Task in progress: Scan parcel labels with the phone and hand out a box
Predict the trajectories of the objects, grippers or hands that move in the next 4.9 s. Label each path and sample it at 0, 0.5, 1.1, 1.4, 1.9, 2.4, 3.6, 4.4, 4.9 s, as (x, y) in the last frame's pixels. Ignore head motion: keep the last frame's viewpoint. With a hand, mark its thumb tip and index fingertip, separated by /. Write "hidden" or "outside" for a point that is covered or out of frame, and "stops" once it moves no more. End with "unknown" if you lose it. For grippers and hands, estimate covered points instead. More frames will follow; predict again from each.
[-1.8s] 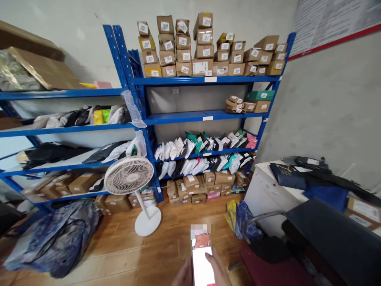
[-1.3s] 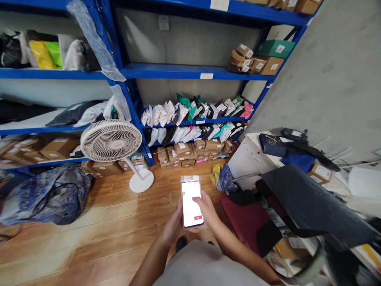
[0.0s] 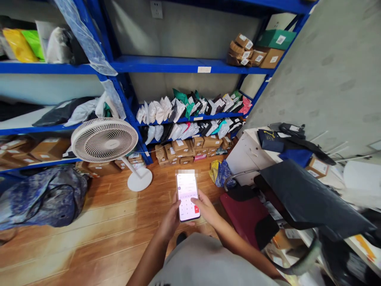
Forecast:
smartphone: (188, 195) (188, 196) (190, 197) (189, 197) (189, 196) (189, 196) (194, 157) hidden hidden
left hand: (183, 200)/(180, 187) (189, 204)/(182, 188) (185, 209)/(182, 187) (183, 210)/(182, 186) (186, 216)/(181, 187) (183, 201)/(185, 188) (189, 156)/(189, 155) (187, 109)/(188, 113) (176, 110)/(175, 113)
right hand: (192, 200)/(188, 192) (195, 210)/(188, 192) (197, 199)/(191, 194) (196, 206)/(190, 194) (195, 199)/(190, 194) (198, 199)/(187, 191) (198, 149)/(192, 153) unknown

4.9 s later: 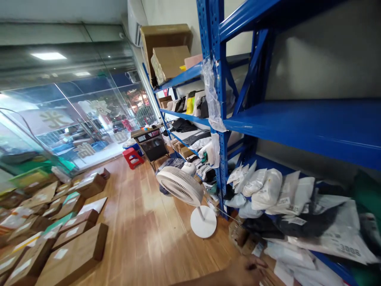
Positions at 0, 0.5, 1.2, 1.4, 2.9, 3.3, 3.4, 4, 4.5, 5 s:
left hand: (270, 276)/(270, 268) outside outside outside outside outside outside outside outside outside

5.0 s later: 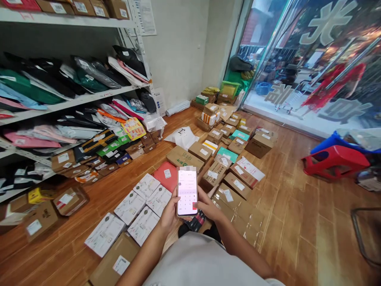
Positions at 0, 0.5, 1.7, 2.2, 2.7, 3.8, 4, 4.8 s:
smartphone: (187, 191) (178, 187) (168, 183) (188, 158) (194, 159) (189, 159) stops
left hand: (182, 197)/(181, 182) (172, 192)/(172, 178) (154, 184)/(161, 184) (172, 176)/(174, 181) (183, 176)/(182, 178) (182, 184)/(180, 185) (182, 184)/(180, 186) (182, 182)/(180, 183)
right hand: (194, 205)/(189, 184) (180, 199)/(180, 179) (173, 176)/(167, 177) (189, 152)/(185, 160) (193, 157)/(193, 160) (188, 158)/(188, 161) stops

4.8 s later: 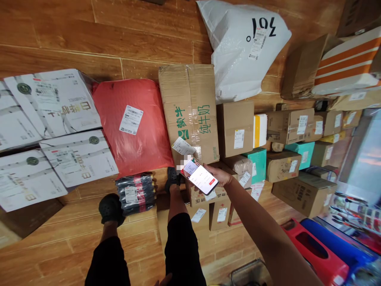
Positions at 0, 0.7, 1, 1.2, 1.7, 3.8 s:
smartphone: (199, 176) (195, 173) (185, 179) (170, 193) (150, 198) outside
left hand: (128, 202)/(126, 189) (133, 202)/(126, 187) (133, 202)/(126, 188) (133, 201)/(127, 187) (130, 196)/(132, 187) outside/(137, 253)
right hand: (203, 164)/(191, 179) (205, 165)/(193, 163) (187, 204)/(189, 169) (171, 221)/(174, 182) (147, 226)/(152, 191) outside/(158, 266)

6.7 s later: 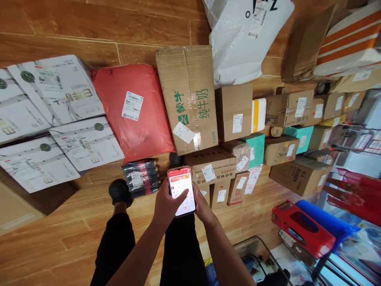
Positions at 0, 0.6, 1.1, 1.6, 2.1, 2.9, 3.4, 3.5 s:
smartphone: (182, 191) (193, 151) stops
left hand: (188, 189)/(179, 180) (182, 193)/(181, 190) (176, 191)/(176, 187) (176, 191)/(176, 187) (175, 193)/(175, 188) (175, 195)/(175, 191) stops
right hand: (195, 188)/(186, 180) (200, 146)/(193, 145) (198, 144)/(190, 142) (198, 145)/(190, 143) (197, 143)/(190, 145) (200, 145)/(192, 143) (202, 149)/(193, 146) (202, 148)/(193, 145)

